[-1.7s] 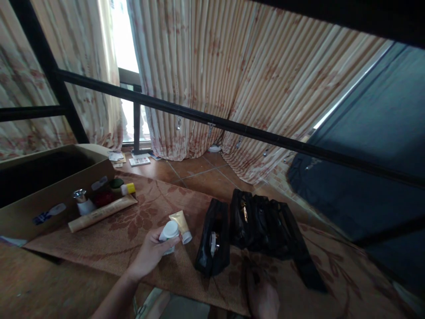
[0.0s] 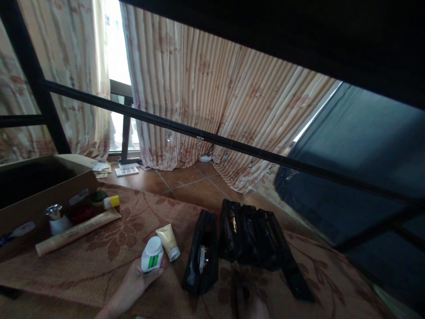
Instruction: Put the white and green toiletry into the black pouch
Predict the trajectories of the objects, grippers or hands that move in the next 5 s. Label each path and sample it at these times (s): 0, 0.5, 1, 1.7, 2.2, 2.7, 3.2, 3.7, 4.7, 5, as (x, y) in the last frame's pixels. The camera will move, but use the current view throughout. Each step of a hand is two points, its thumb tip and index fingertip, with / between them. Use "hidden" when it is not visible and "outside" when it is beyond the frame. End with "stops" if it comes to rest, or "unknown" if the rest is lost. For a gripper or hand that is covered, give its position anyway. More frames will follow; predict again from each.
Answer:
white and green toothpaste tube: (153, 255) (153, 256) (154, 255) (152, 255) (151, 252) (153, 251) (155, 249) (151, 246) (146, 258) (145, 260)
left hand: (165, 268)/(163, 268) (164, 268)/(163, 267) (166, 268)/(164, 267) (166, 267)/(164, 266) (165, 264)/(162, 266) (167, 266)/(158, 271) (167, 265)/(159, 269) (165, 262)/(164, 260) (160, 257)/(152, 256) (159, 259)/(152, 258)

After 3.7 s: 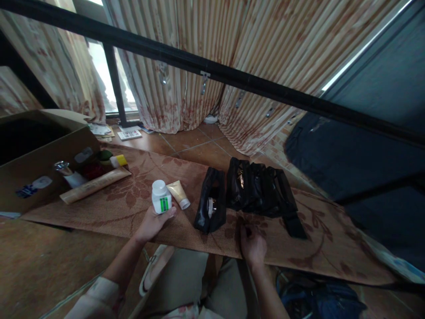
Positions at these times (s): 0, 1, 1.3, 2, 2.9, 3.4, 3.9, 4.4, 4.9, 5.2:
white and green toothpaste tube: (161, 198) (158, 206) (158, 208) (157, 207) (158, 211) (156, 214) stops
left hand: (175, 209)/(175, 208) (170, 206)/(164, 205) (170, 207)/(163, 207) (166, 201)/(163, 201) (165, 200)/(161, 201) (166, 204)/(162, 203) (163, 198)/(162, 202) (164, 200)/(161, 202) (167, 205)/(162, 203) (168, 205)/(163, 203)

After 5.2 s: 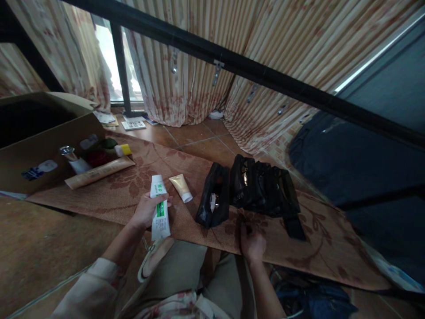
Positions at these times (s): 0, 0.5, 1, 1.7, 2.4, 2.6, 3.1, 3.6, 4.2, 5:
white and green toothpaste tube: (159, 206) (160, 206) (160, 205) (156, 198) (167, 198) (170, 199) (181, 202) (183, 203) (186, 203) (195, 208)
left hand: (171, 197)/(166, 194) (171, 197)/(167, 193) (171, 197)/(167, 193) (161, 189)/(156, 186) (183, 210)/(180, 202) (185, 212)/(183, 208) (189, 217)/(189, 216) (190, 218)/(190, 217) (191, 218)/(191, 217) (192, 220)/(191, 222)

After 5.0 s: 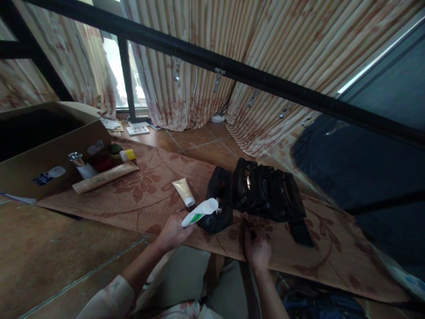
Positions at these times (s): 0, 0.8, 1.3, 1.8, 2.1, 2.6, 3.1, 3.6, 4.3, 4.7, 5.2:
white and green toothpaste tube: (199, 213) (199, 212) (200, 211) (200, 208) (199, 207) (189, 203) (208, 208) (229, 198) (225, 201) (228, 204) (224, 200)
left hand: (196, 225)/(194, 227) (195, 225)/(197, 225) (197, 224)/(193, 227) (197, 223)/(193, 226) (197, 222)/(193, 226) (191, 218)/(188, 222) (214, 223)/(207, 208) (233, 202)/(231, 200) (231, 206)/(232, 188) (233, 204)/(232, 203) (223, 198)/(227, 197)

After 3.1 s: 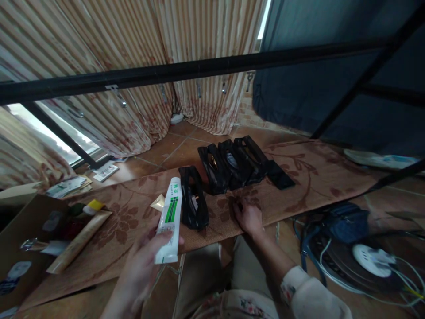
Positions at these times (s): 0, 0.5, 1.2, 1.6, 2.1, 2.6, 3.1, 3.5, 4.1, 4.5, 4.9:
white and green toothpaste tube: (170, 219) (190, 196) (195, 198) (198, 199) (193, 198) (186, 189) (191, 208) stops
small beige tube with white cap: (158, 204) (158, 204) (158, 204) (158, 204) (158, 204) (158, 204) (162, 205) (164, 206) (159, 205) (166, 207) (165, 208)
left hand: (175, 231)/(173, 217) (192, 199)/(194, 197) (201, 200)/(197, 183) (201, 197)/(204, 195) (190, 197)/(196, 193) (184, 206)/(187, 206) (181, 195)/(182, 189) (170, 206)/(156, 205) (159, 207)/(164, 207) (163, 210)/(170, 203) (161, 209)/(169, 204)

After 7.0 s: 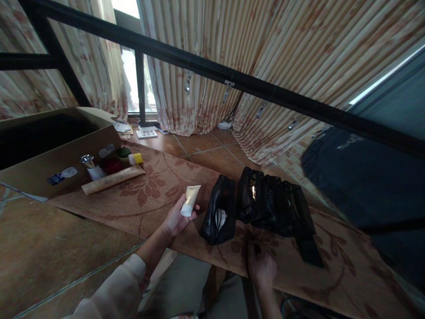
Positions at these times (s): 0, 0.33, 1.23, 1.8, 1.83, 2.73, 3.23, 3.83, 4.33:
left hand: (187, 197)/(196, 198) (188, 196)/(196, 201) (186, 195)/(193, 199) (189, 198)/(194, 200) (190, 199)/(194, 200) (199, 214)/(198, 206) (197, 204)/(200, 202) (199, 207)/(200, 208) (199, 208)/(201, 208)

